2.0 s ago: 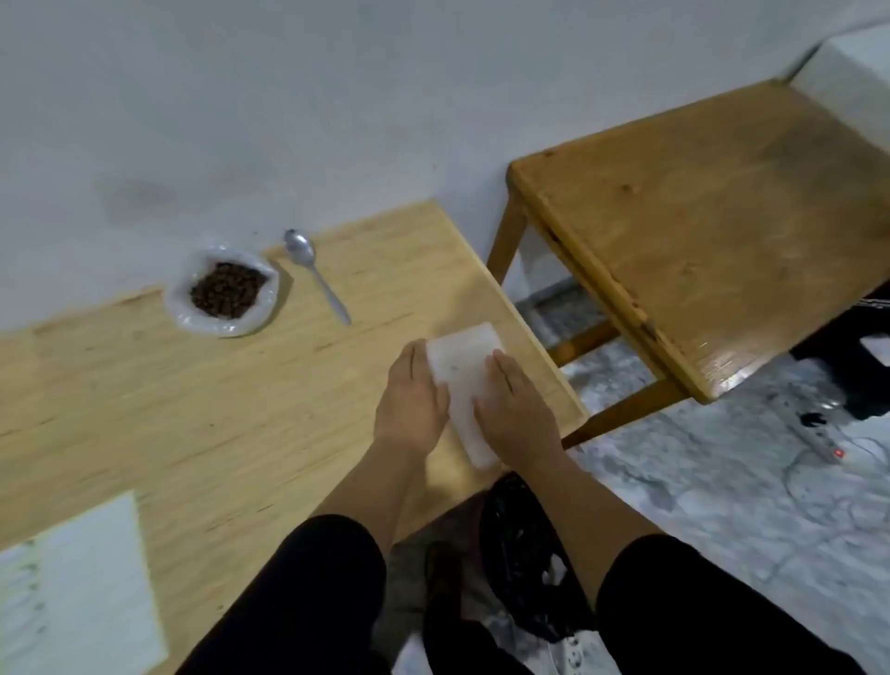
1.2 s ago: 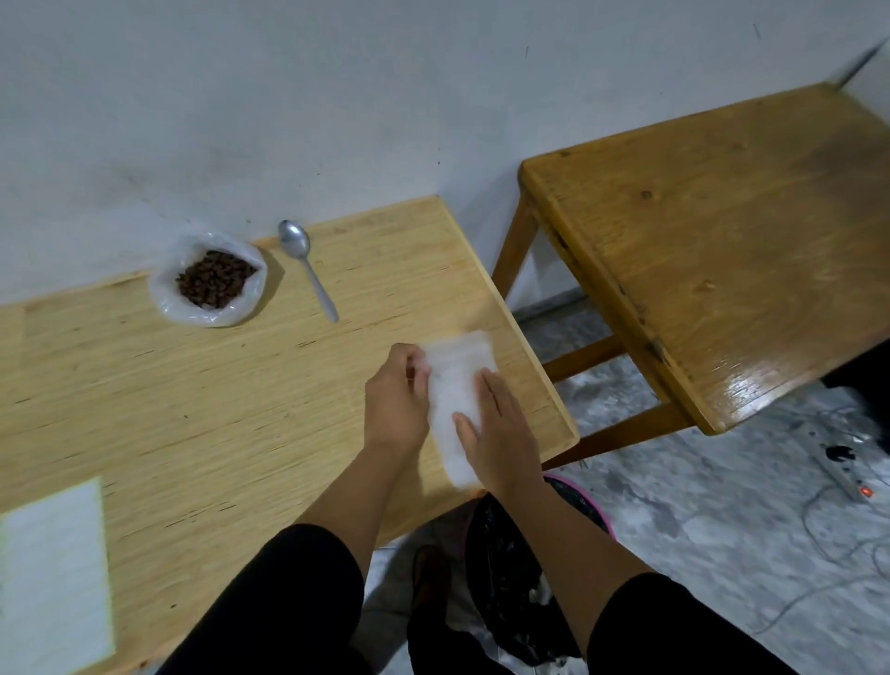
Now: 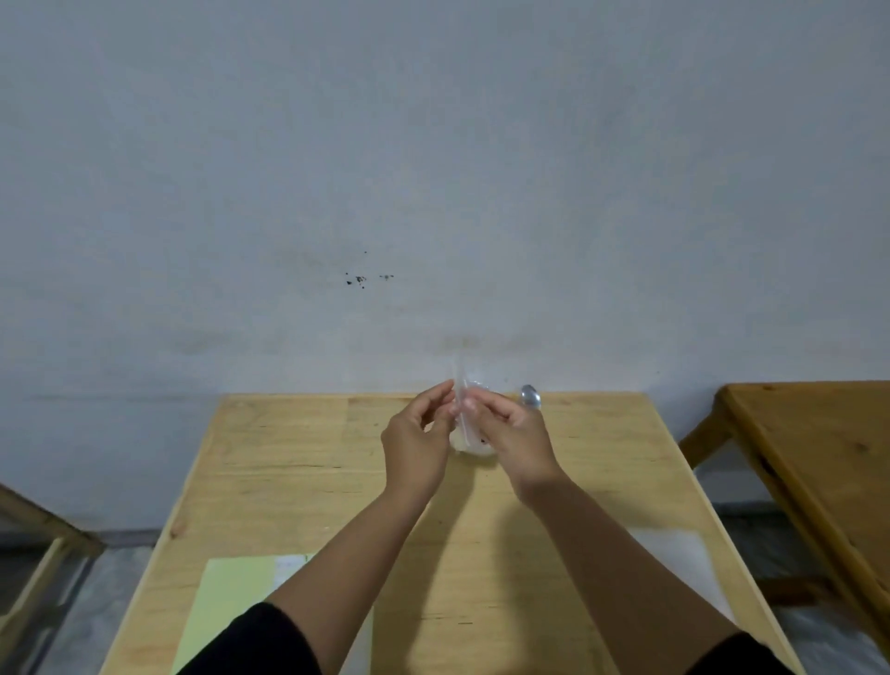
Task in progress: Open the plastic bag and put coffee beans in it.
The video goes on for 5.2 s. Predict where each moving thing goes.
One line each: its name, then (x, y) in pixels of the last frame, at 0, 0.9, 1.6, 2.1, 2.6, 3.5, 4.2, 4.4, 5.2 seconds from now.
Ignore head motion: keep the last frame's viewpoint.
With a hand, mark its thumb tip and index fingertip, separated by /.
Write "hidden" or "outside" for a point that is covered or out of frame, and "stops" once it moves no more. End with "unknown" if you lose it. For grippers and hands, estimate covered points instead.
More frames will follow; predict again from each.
translucent zip plastic bag: (463, 406) (487, 388) (485, 391) (486, 412) (494, 425) (471, 448) (448, 457) (451, 456) (442, 448)
metal spoon: (530, 398) (530, 398) (530, 398) (530, 398) (530, 398) (530, 398) (530, 398) (537, 424) (558, 426)
left hand: (453, 405)/(450, 382) (483, 379)/(481, 377) (477, 385)/(474, 377) (473, 398)/(478, 375) (481, 405)/(490, 392) (505, 485)/(461, 372) (480, 474)/(438, 420) (485, 470)/(439, 419) (474, 455)/(437, 407)
right hand: (466, 403)/(456, 393) (486, 394)/(478, 392) (484, 394)/(476, 397) (500, 399)/(489, 405) (489, 412)/(490, 409) (475, 427)/(462, 415) (557, 450)/(560, 443) (554, 460)/(555, 458) (568, 424)/(564, 423)

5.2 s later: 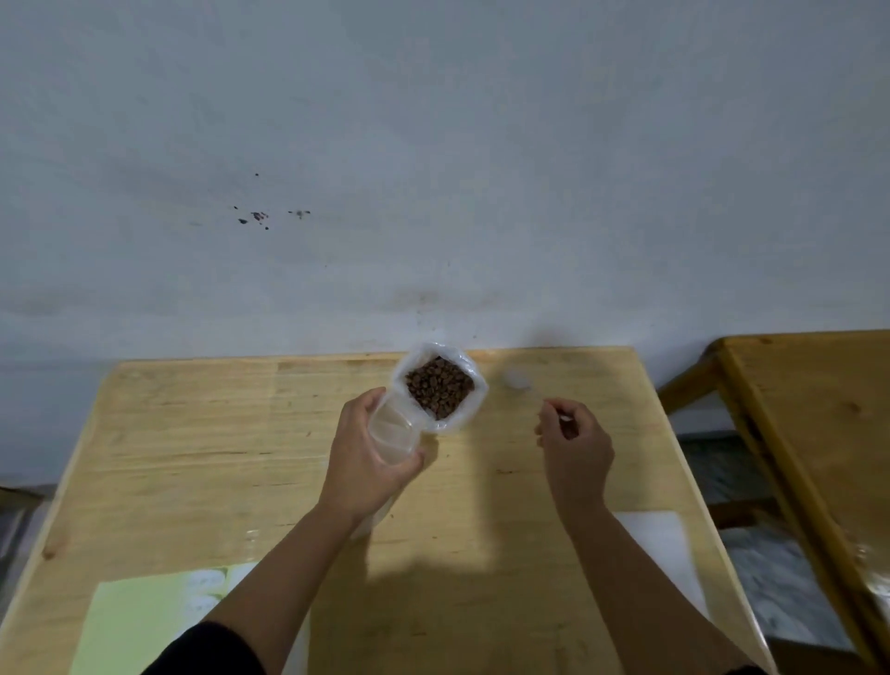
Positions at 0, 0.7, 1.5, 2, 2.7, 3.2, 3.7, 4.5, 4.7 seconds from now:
metal spoon: (534, 397) (455, 393) (447, 416) (482, 403) (474, 417) (469, 421) (467, 408) (469, 415) (473, 416)
right hand: (548, 406)/(542, 403) (520, 408)/(501, 402) (533, 406)/(503, 409) (534, 407)/(513, 402) (536, 420)/(508, 418) (536, 416)/(507, 418) (506, 412)/(486, 410) (531, 419)/(503, 418) (531, 421)/(503, 420)

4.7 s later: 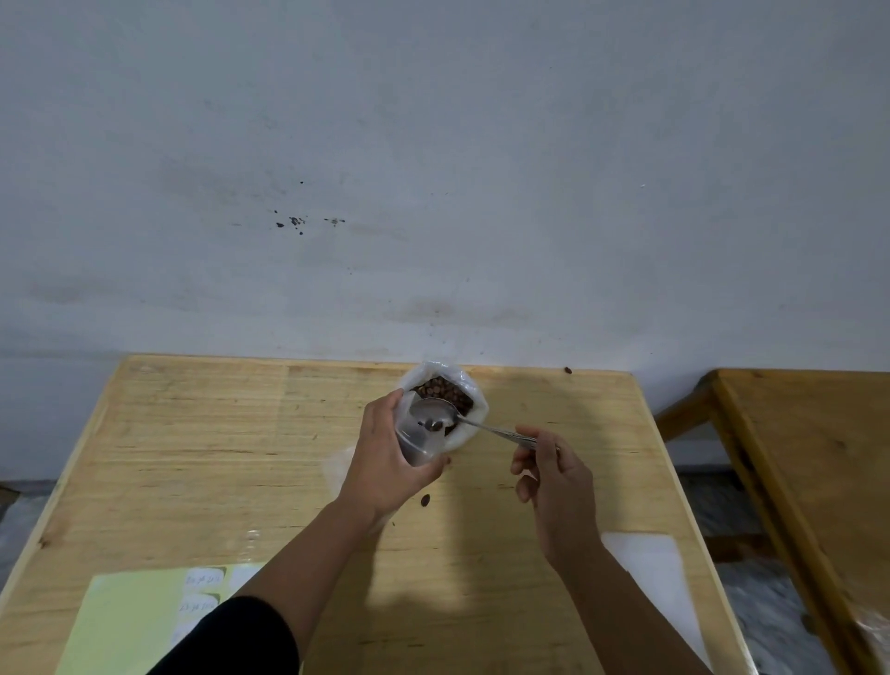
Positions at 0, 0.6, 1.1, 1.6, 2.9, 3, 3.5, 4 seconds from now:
translucent zip plastic bag: (416, 444) (420, 448) (443, 460) (428, 507) (291, 624) (292, 613) (304, 571) (307, 610)
metal spoon: (484, 427) (536, 423) (525, 418) stops
left hand: (452, 454)/(403, 385) (456, 465)/(406, 395) (484, 476)/(419, 403) (432, 464)/(396, 392) (284, 484)/(286, 492) (283, 483)/(290, 490) (288, 486)/(297, 484) (323, 515)/(311, 521)
right hand: (540, 435)/(514, 432) (556, 460)/(550, 454) (496, 431)/(488, 433) (428, 424)/(426, 434) (330, 497)/(326, 488) (332, 498)/(327, 493) (335, 491)/(336, 482) (331, 513)/(334, 503)

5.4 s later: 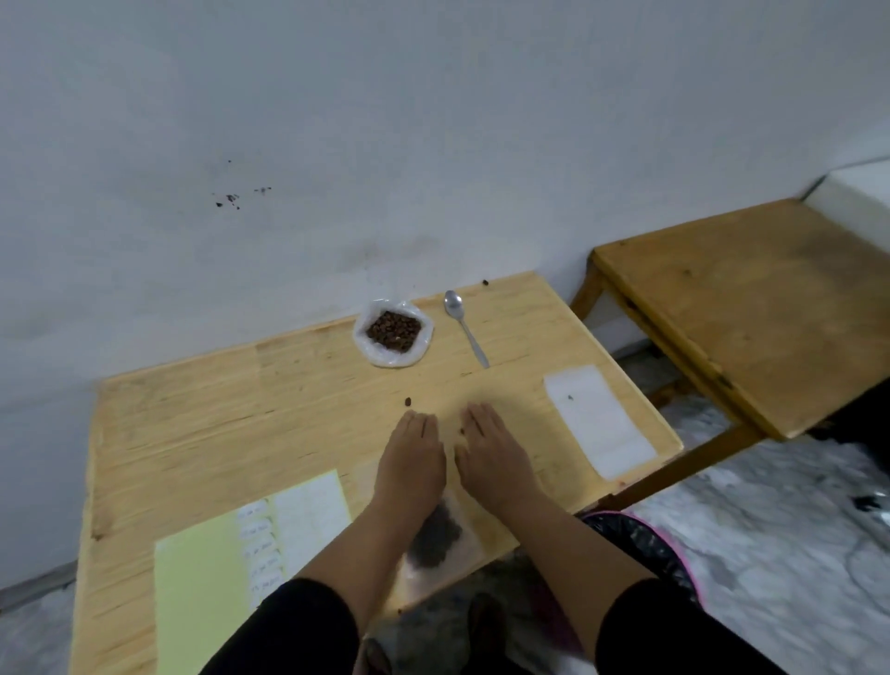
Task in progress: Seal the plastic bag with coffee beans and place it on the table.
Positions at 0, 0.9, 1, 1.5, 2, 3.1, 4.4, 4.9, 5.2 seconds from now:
translucent zip plastic bag: (598, 420) (619, 385) (621, 381) (629, 379) (604, 303) (443, 265) (456, 260) (427, 300) (399, 313)
left hand: (435, 483)/(433, 458) (560, 381)/(552, 364) (561, 382)/(557, 366) (562, 381)/(568, 372) (525, 305)/(507, 286) (422, 290)/(413, 286) (410, 303)/(411, 300) (446, 370)/(391, 277) (415, 373)/(372, 305)
right hand: (459, 468)/(469, 436) (591, 421)/(594, 413) (591, 423)/(592, 415) (594, 411)/(594, 398) (570, 314)/(567, 319) (427, 309)/(416, 297) (434, 307)/(428, 302) (419, 333)/(406, 326) (418, 333)/(400, 329)

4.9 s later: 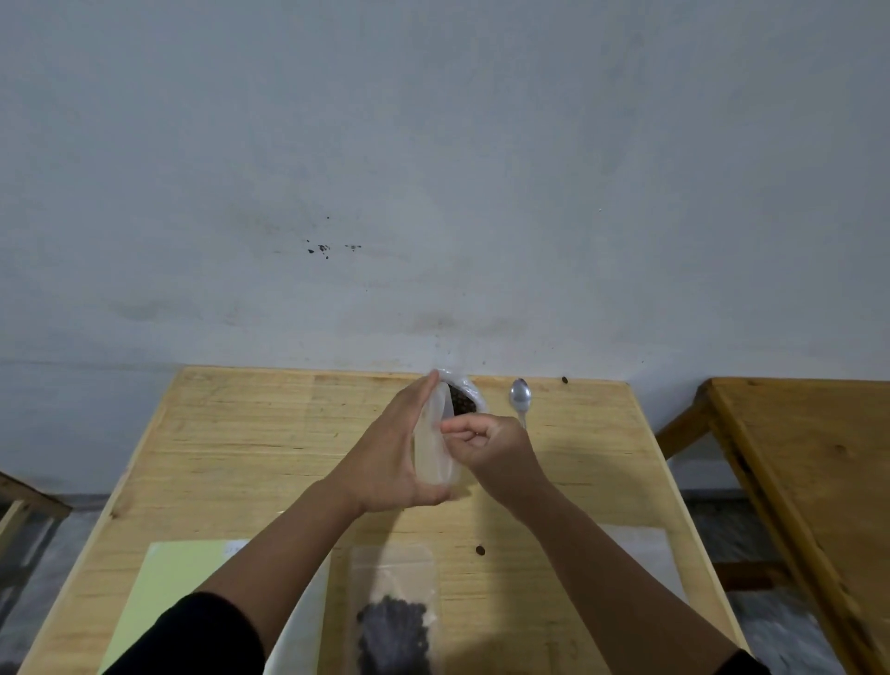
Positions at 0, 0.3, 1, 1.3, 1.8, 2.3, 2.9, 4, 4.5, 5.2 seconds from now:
translucent zip plastic bag: (435, 443) (414, 442) (395, 438) (394, 431) (390, 434) (399, 430) (405, 417) stops
metal spoon: (521, 406) (521, 406) (524, 420) (524, 421) (502, 399) (488, 425) (492, 419) (477, 428) (486, 415) (479, 430)
left hand: (462, 494)/(438, 368) (429, 482)/(411, 390) (426, 464)/(389, 399) (425, 451)/(380, 393) (427, 451)/(373, 396) (431, 445)/(380, 389) (436, 429)/(383, 378) (434, 433)/(385, 374) (438, 434)/(391, 377) (435, 437)/(387, 382)
right hand: (448, 437)/(437, 425) (447, 437)/(430, 425) (522, 446)/(525, 441) (530, 448)/(532, 440) (517, 420)/(510, 413) (495, 420)/(485, 420) (517, 413)/(499, 409) (499, 418)/(483, 418) (517, 401)/(494, 401) (496, 425)/(482, 417)

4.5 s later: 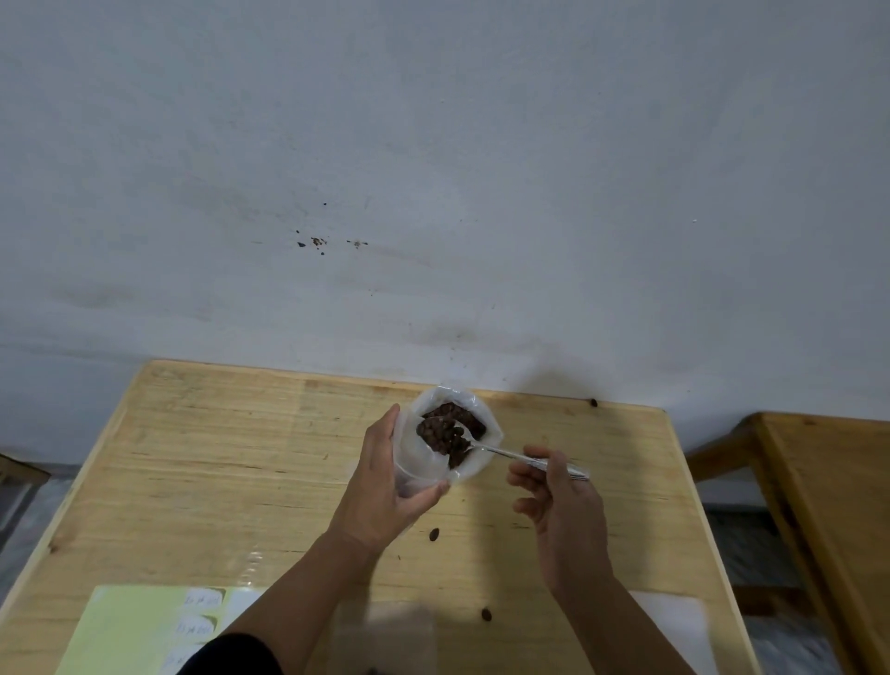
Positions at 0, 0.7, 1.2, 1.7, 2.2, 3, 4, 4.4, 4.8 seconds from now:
translucent zip plastic bag: (417, 463) (413, 462) (415, 459) (420, 461) (419, 472) (458, 497) (442, 571) outside outside
metal spoon: (506, 454) (493, 461) (501, 451) (490, 464) (518, 478) (552, 467) hidden hidden hidden
left hand: (448, 480)/(396, 401) (444, 483)/(390, 407) (445, 481)/(390, 405) (452, 480)/(397, 399) (447, 500)/(403, 409) (492, 529)/(440, 435) (376, 479)/(375, 474) (335, 555)/(340, 559) (322, 576)/(317, 582)
right hand: (551, 454)/(522, 451) (518, 469)/(502, 458) (533, 456)/(511, 450) (525, 473)/(506, 461) (531, 530)/(532, 518) (555, 487)/(548, 486) (492, 505)/(496, 473) (437, 576)/(432, 566) (390, 593)/(382, 594)

